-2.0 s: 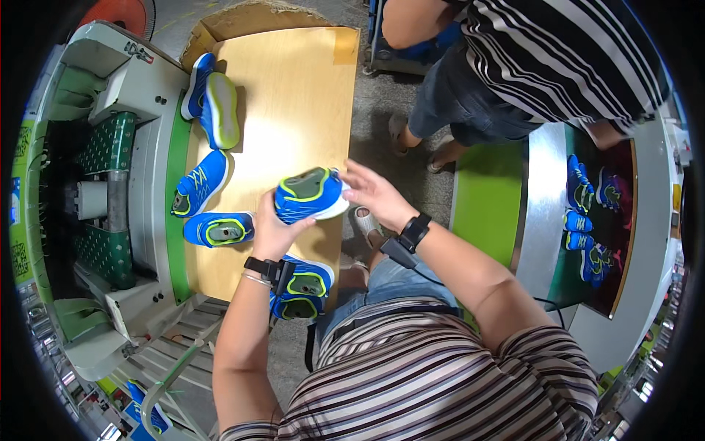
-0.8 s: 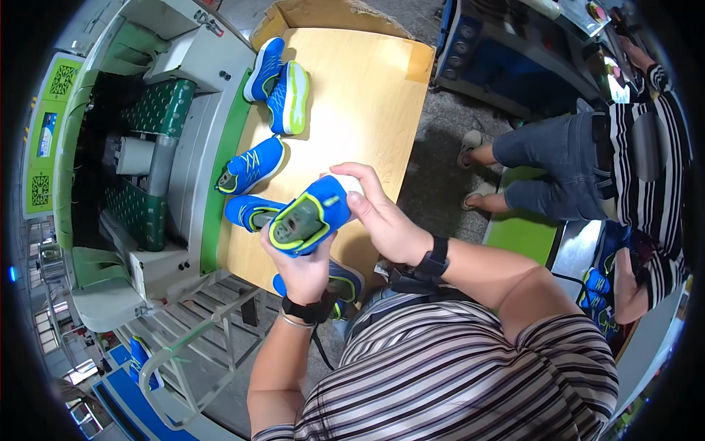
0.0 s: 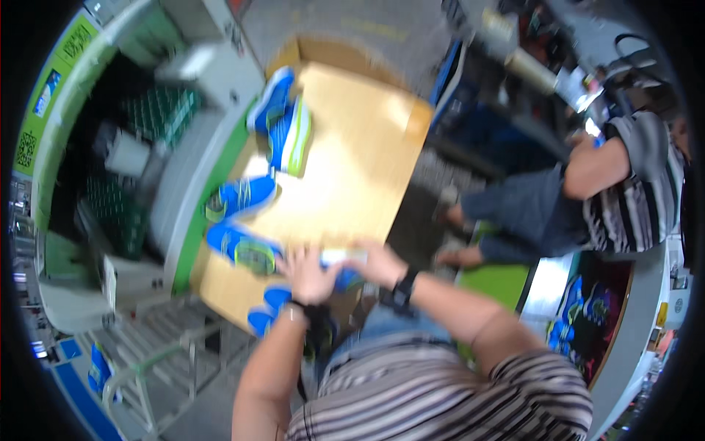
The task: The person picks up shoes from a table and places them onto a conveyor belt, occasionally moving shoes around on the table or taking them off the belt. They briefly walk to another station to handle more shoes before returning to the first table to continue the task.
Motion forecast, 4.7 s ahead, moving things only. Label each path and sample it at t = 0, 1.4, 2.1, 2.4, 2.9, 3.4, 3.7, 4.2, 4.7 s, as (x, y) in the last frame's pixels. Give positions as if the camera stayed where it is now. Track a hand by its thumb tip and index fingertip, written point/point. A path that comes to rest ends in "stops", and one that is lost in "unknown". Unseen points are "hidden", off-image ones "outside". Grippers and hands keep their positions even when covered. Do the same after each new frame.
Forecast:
blue sneaker with lime trim: (336, 268) (330, 280) (332, 243) (334, 240) (336, 227) (333, 233) (330, 237) (318, 243) (318, 243)
blue sneaker with lime trim: (246, 249) (246, 249) (229, 291) (219, 412) (168, 356) (160, 344) (154, 350) stops
blue sneaker with lime trim: (280, 298) (280, 298) (280, 298) (280, 298) (280, 298) (280, 298) (280, 298) (280, 298) (238, 266)
blue sneaker with lime trim: (262, 321) (262, 321) (262, 321) (262, 321) (262, 321) (262, 321) (262, 321) (281, 329) (202, 292)
left hand: (341, 264)/(317, 249) (300, 257)/(299, 253) (232, 300)/(232, 280) (229, 428)/(215, 401) (184, 371)/(167, 363) (164, 353)/(144, 356) (267, 368)/(252, 351) (310, 336)/(272, 329) (217, 308)/(203, 290)
right hand: (344, 261)/(352, 250) (366, 287)/(327, 272) (344, 259)/(338, 226) (344, 252)/(338, 219) (347, 248)/(351, 213) (344, 254)/(352, 218) (342, 259)/(348, 222) (327, 304)/(318, 262) (256, 266)/(249, 228)

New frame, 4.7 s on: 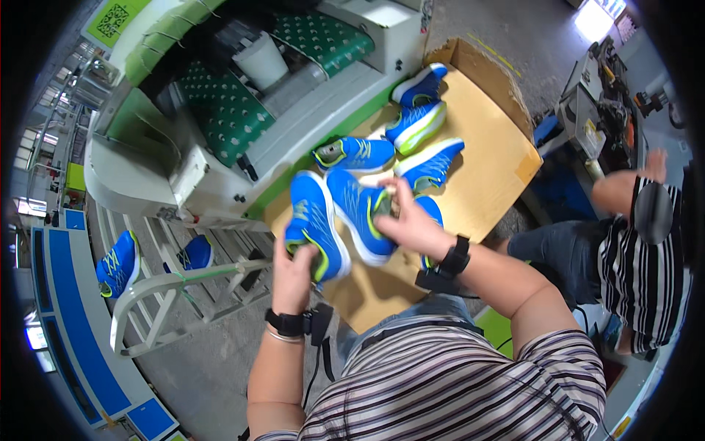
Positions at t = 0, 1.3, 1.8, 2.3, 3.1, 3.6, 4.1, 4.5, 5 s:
blue sneaker with lime trim: (430, 220) (422, 229) (363, 234) stops
blue sneaker with lime trim: (355, 154) (354, 156) (342, 263) stops
blue sneaker with lime trim: (362, 215) (311, 18) stops
blue sneaker with lime trim: (316, 225) (225, 73) stops
blue sneaker with lime trim: (430, 165) (430, 165) (430, 165) (427, 156) (395, 227) stops
blue sneaker with lime trim: hidden (462, 106) (462, 106) (462, 106) (469, 110) (457, 221) (458, 220) (461, 217) (451, 220)
left hand: (311, 246)/(295, 222) (335, 169)/(331, 136) (352, 281)/(329, 277) (330, 277)/(320, 267) (374, 272)/(353, 234) (460, 263)/(445, 231) (427, 271)/(427, 257) (461, 242)/(462, 226) (410, 166)/(442, 144)
right hand: (377, 222)/(379, 185) (416, 266)/(438, 232) (362, 251)/(375, 227) (421, 159)/(440, 160) (466, 110)/(482, 112) (460, 265)/(451, 274) (448, 251)/(472, 221) (448, 251)/(470, 219) (445, 255)/(467, 224)

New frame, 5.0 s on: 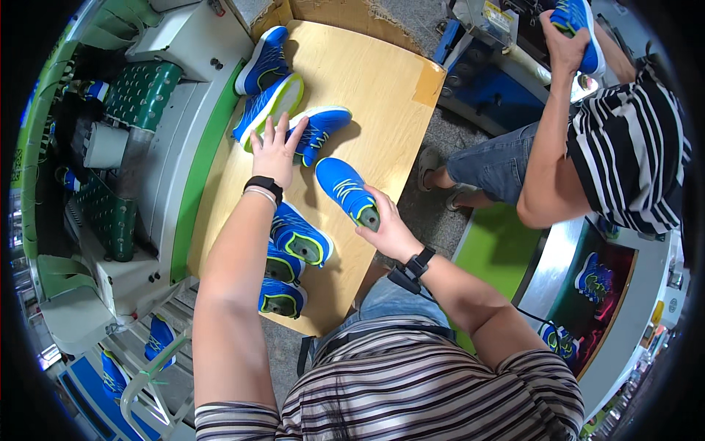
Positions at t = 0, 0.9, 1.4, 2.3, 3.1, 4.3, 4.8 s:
blue sneaker with lime trim: (268, 109) (268, 109) (268, 109) (268, 109) (268, 109) (268, 109) (277, 163)
blue sneaker with lime trim: (301, 234) (301, 234) (290, 229) (281, 228) stops
blue sneaker with lime trim: (347, 193) (105, 102) (112, 109) (112, 109) (112, 109) (112, 109) hidden
blue sneaker with lime trim: (316, 130) (81, 222) (85, 205) stops
blue sneaker with lime trim: hidden hidden hidden (313, 82) (332, 191) (64, 200) (64, 200)
left hand: (283, 155)/(303, 116) (96, 219)/(86, 231) (275, 275)/(238, 250) (278, 276)/(254, 253) (339, 189)/(316, 164) (228, 276)/(193, 266) (273, 312)/(251, 300)
right hand: (361, 230)/(369, 186) (126, 108)/(125, 61) (312, 223)/(303, 201) (316, 108)/(296, 79) (369, 255)/(366, 231) (213, 125)/(219, 102) (265, 169)/(265, 153)

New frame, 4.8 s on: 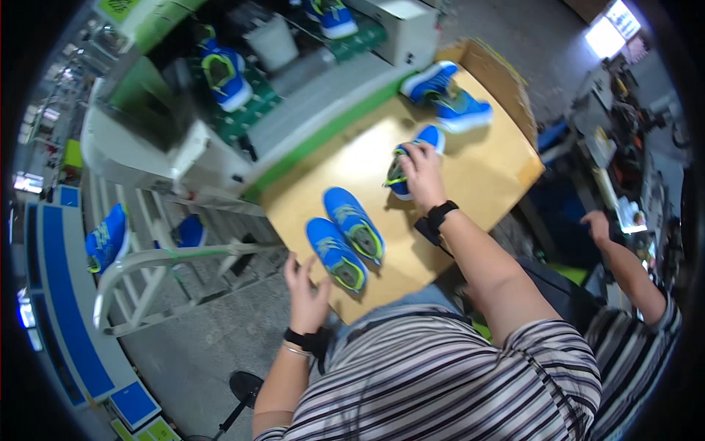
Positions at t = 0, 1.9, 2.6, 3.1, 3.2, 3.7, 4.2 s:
blue sneaker with lime trim: (354, 224) (341, 5) (348, 23) stops
blue sneaker with lime trim: (414, 162) (249, 88) (264, 77) stops
blue sneaker with lime trim: (462, 110) (462, 110) (416, 171) (365, 235) (365, 235) (365, 235) (365, 229)
blue sneaker with lime trim: hidden hidden hidden (503, 195) (503, 195) (470, 180) (333, 193)
left hand: (327, 282)/(313, 259) (246, 98)/(214, 92) (317, 269)/(292, 246) (328, 278)/(310, 260) (321, 285)/(308, 270) (340, 263)/(328, 241) (324, 209)/(293, 186)
right hand: (402, 160)/(405, 148) (349, 55)/(359, 26) (411, 185)/(415, 161) (398, 216)/(401, 192) (449, 182)/(467, 160) (460, 202)/(488, 183) (366, 264)/(370, 214)

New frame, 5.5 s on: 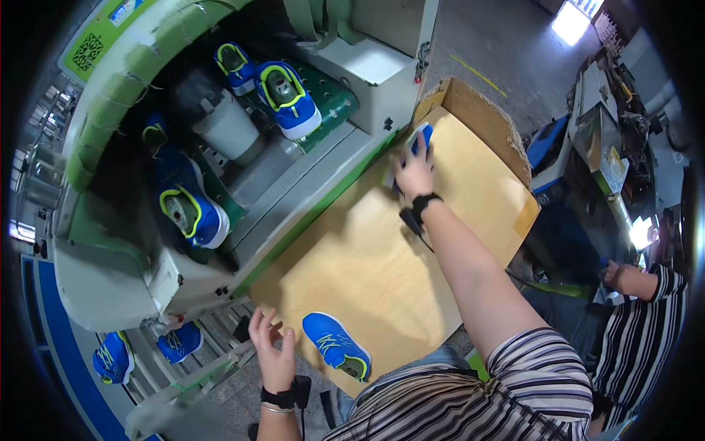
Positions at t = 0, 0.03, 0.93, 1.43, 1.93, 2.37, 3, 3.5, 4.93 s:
blue sneaker with lime trim: (337, 345) (337, 345) (341, 336) (343, 331) (331, 325) stops
blue sneaker with lime trim: (412, 154) (407, 162) (365, 308) (365, 316) stops
blue sneaker with lime trim: hidden hidden (410, 361) (410, 361) (454, 264) (411, 319) (400, 337) stops
left hand: (286, 331)/(270, 311) (292, 336)/(277, 317) (357, 363)/(321, 343) (354, 364)/(323, 337) (365, 353)/(343, 323) (376, 346)/(366, 321) (362, 338)/(353, 311) (363, 333)/(354, 305) (251, 439)/(250, 438)
right hand: (390, 161)/(398, 151) (388, 171)/(395, 161) (379, 331)/(396, 291) (373, 280)/(384, 244) (436, 250)/(469, 223) (392, 329)/(402, 294) (396, 360)/(409, 344) (407, 418)/(409, 417) (280, 370)/(284, 362)

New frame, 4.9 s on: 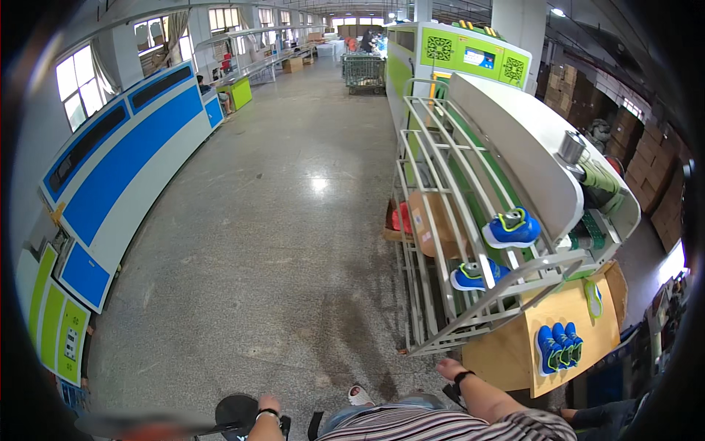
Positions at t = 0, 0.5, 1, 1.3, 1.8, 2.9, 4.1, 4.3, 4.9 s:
left hand: (277, 404)/(273, 402) (252, 426)/(246, 425) (241, 346)/(238, 348) (237, 335)/(234, 335) (216, 302)/(217, 301) (295, 287)/(292, 284) (451, 384)/(453, 381) (461, 377)/(462, 374) (456, 344)/(451, 344)
right hand: (436, 368)/(438, 366) (373, 339)/(378, 338) (344, 282)/(349, 285) (347, 286)/(353, 288) (339, 317)/(344, 322) (365, 407)/(366, 410) outside outside outside

